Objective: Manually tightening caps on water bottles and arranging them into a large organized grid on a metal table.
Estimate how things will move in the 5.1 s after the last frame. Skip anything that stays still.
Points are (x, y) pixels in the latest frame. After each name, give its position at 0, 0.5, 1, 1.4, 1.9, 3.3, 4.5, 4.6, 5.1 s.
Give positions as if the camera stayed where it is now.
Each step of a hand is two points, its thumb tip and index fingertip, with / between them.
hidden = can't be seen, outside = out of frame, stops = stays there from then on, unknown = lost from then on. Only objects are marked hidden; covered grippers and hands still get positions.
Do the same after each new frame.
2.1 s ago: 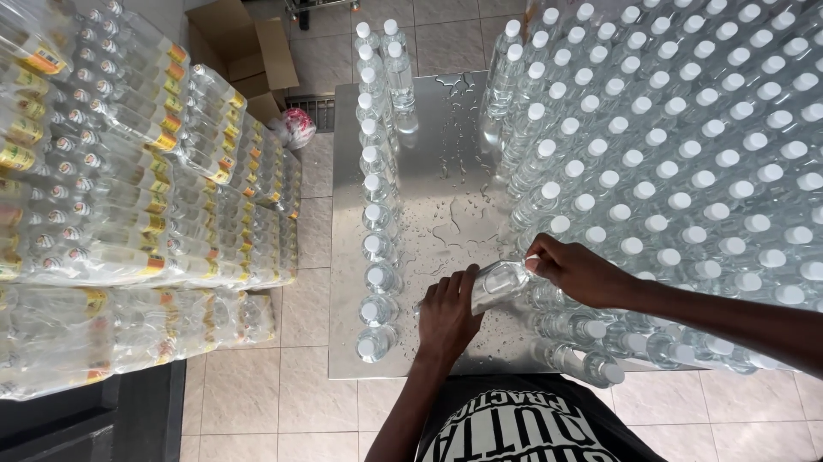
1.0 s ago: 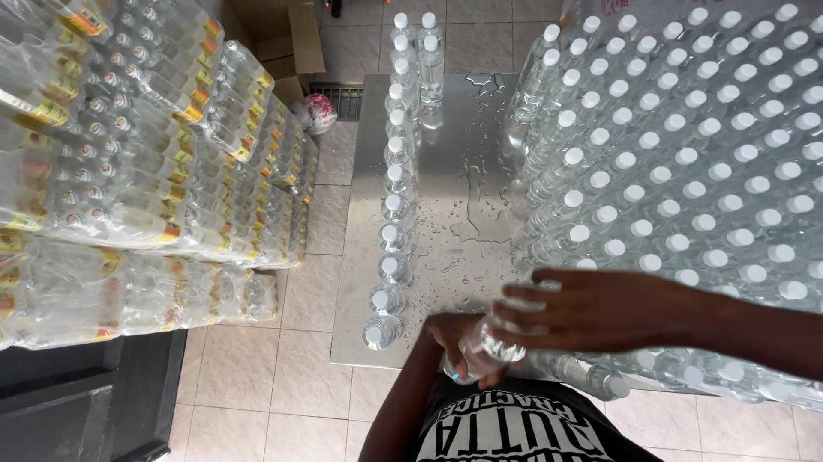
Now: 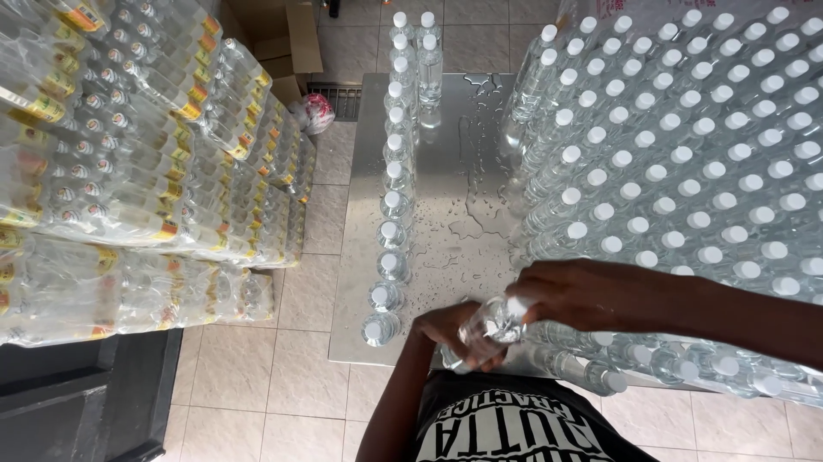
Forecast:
clear water bottle with white cap: (485, 334) (501, 308) (512, 313) (513, 380) (506, 313) (429, 92) stops
clear water bottle with white cap: (531, 91) (531, 91) (531, 91) (531, 91) (531, 91) (531, 91) (502, 120) (492, 145) (493, 278)
left hand: (469, 365)/(503, 348) (507, 343)/(506, 293) (512, 350)/(507, 299) (469, 399)/(518, 380) (513, 331)/(526, 309) (347, 322)/(310, 297) (351, 317)/(334, 293) (411, 305)/(395, 274) (507, 289)/(507, 271)
right hand: (529, 321)/(516, 306) (537, 289)/(535, 258) (546, 274)/(574, 296) (560, 425)/(553, 365) (528, 234)/(565, 258) (432, 86)/(439, 77) (510, 115)/(513, 101) (507, 142)/(506, 126) (517, 217)/(516, 196)

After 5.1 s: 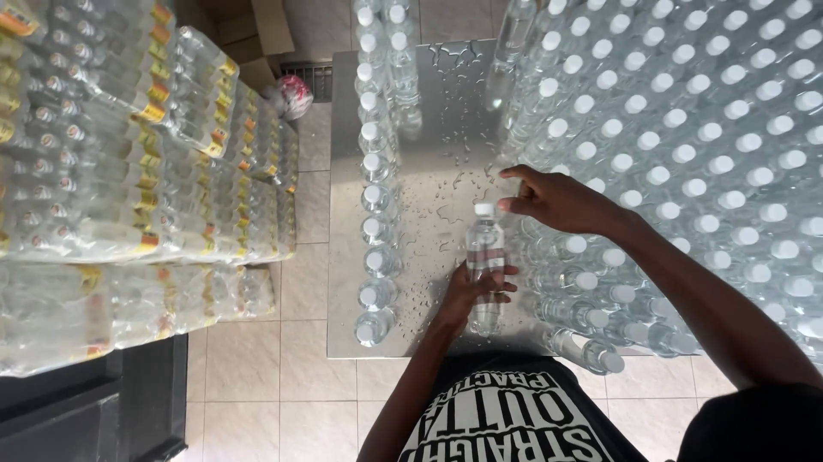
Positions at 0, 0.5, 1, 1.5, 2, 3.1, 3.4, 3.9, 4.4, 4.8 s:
clear water bottle with white cap: (485, 267) (469, 261) (484, 279) (493, 300) (499, 299) (474, 352) (474, 380) (473, 306) (485, 237) (446, 147)
left hand: (500, 277)/(499, 257) (485, 260)/(474, 251) (493, 317)/(495, 272) (500, 334)/(501, 277) (496, 336)/(502, 282) (445, 368)/(512, 376) (446, 395)/(510, 412) (486, 332)/(497, 303) (496, 266)/(471, 219) (483, 192)/(426, 134)
right hand: (504, 204)/(502, 181) (553, 230)/(542, 218) (522, 250)/(501, 226) (530, 251)/(578, 284) (543, 267)/(564, 293) (516, 357)/(513, 321) (505, 410)/(514, 358) (505, 230)/(531, 243) (518, 178)/(546, 206) (465, 117)/(462, 109)

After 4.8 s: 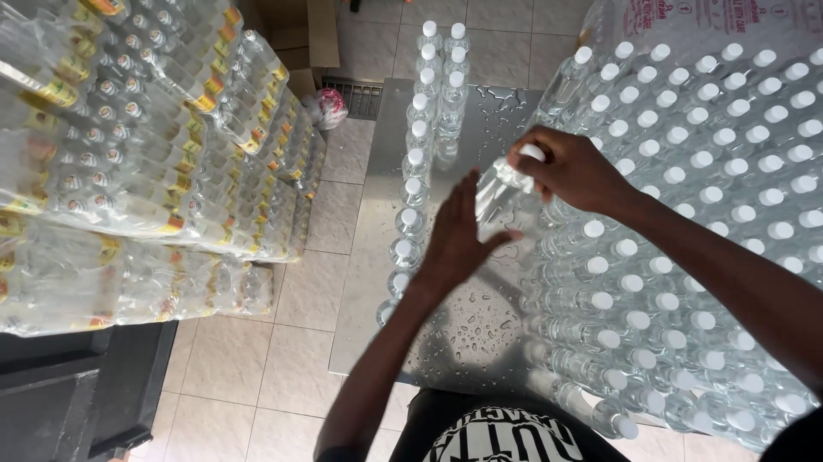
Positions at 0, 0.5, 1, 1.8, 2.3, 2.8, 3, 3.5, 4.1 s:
clear water bottle with white cap: (499, 190) (449, 135) (445, 132) (454, 139) stops
clear water bottle with white cap: hidden hidden hidden (549, 183) (513, 301) (481, 305) (485, 305) (516, 312) (520, 345)
left hand: (525, 238)/(476, 173) (374, 119)/(385, 122) (407, 107)/(420, 106) (430, 289)/(470, 273) (530, 348)/(518, 274) (506, 303)/(492, 295) (511, 302)/(495, 295) (539, 351)/(521, 303) (531, 384)/(535, 340)
right hand: (518, 164)/(516, 157) (446, 125)/(448, 115) (445, 122)/(442, 104) (555, 158)/(569, 148) (531, 284)/(527, 264) (615, 285)/(605, 268) (614, 292)/(602, 277) (571, 300)/(553, 270) (569, 324)/(548, 293)

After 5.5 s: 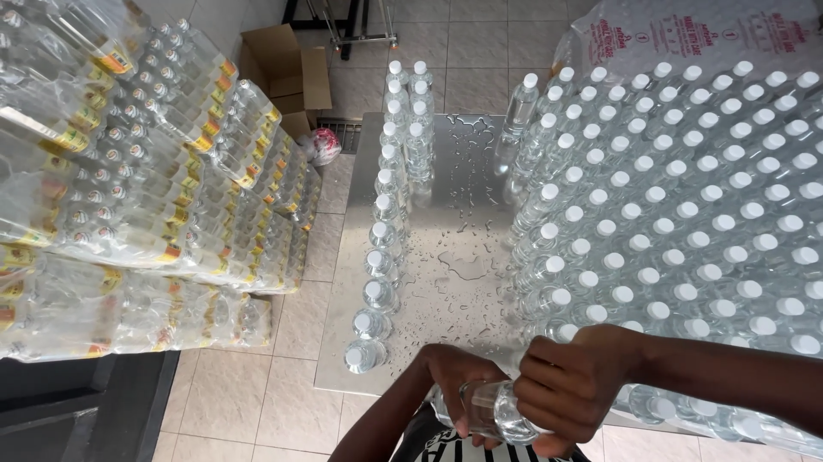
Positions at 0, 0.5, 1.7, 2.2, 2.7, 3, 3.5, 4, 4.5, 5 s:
clear water bottle with white cap: (486, 408) (496, 333) (466, 309) (482, 369) (503, 324) (508, 299) (448, 226) (423, 180) stops
left hand: (458, 436)/(492, 438) (513, 352)/(512, 324) (475, 341)/(469, 297) (477, 408)/(509, 367) (515, 348)/(520, 318) (514, 327)/(497, 289) (471, 258)/(422, 228) (469, 338)/(451, 301) (475, 340)/(467, 304) (499, 346)/(495, 314)
right hand: (534, 455)/(551, 395) (522, 259)/(551, 289) (510, 286)/(514, 265) (533, 346)/(537, 344) (531, 250)/(568, 275) (525, 236)/(558, 261) (446, 223)/(446, 205) (426, 165)/(423, 145) (551, 271)/(521, 211) unknown

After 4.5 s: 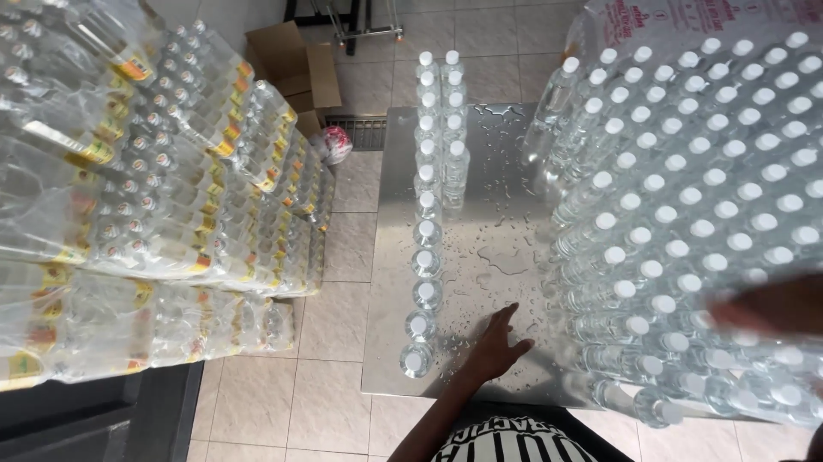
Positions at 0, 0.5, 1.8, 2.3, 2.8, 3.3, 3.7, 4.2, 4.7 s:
clear water bottle with white cap: (635, 402) (635, 402) (567, 399) (518, 365) (520, 363) (576, 403) (583, 421) (602, 398) (600, 414)
left hand: (532, 342)/(518, 305) (560, 347)/(548, 313) (572, 403)/(561, 380) (527, 360)/(522, 351) (534, 370)/(529, 350) (579, 439)/(573, 387) (580, 458)/(584, 411) (597, 442)/(579, 376) (605, 456)/(588, 388)

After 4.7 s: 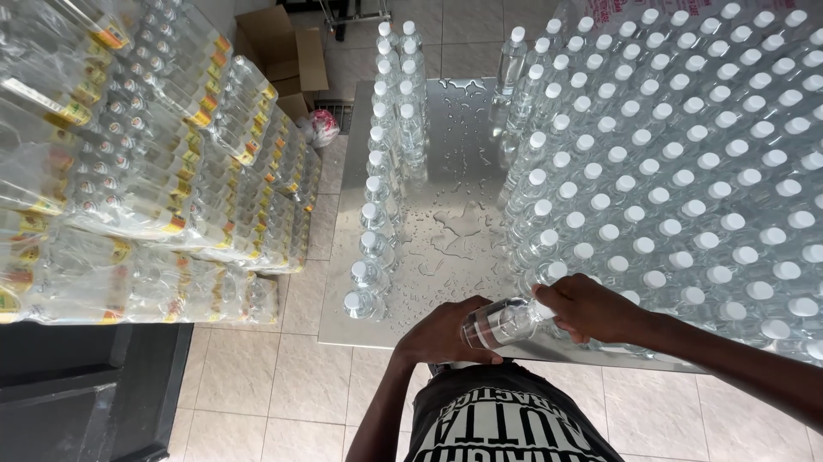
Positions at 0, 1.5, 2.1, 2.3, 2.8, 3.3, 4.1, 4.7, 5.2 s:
clear water bottle with white cap: (495, 325) (476, 369) (483, 324) (491, 291) (477, 252) (430, 198) (410, 166) stops
clear water bottle with white cap: hidden hidden hidden hidden hidden hidden hidden (509, 238) (476, 275)
left hand: (497, 362)/(496, 311) (454, 395)/(496, 390) (488, 352)/(499, 321) (500, 323)/(481, 285) (475, 280)/(460, 242) (462, 263)/(412, 230) (457, 329)/(441, 297) (466, 309)/(455, 281) (494, 300)/(481, 255)
right hand: (533, 286)/(570, 321) (517, 384)/(528, 342) (515, 262)/(545, 282) (523, 241)/(550, 268) (509, 218)/(530, 234) (413, 189)/(423, 173) (459, 164)/(465, 150) (509, 216)/(525, 207) (496, 240)/(497, 211)

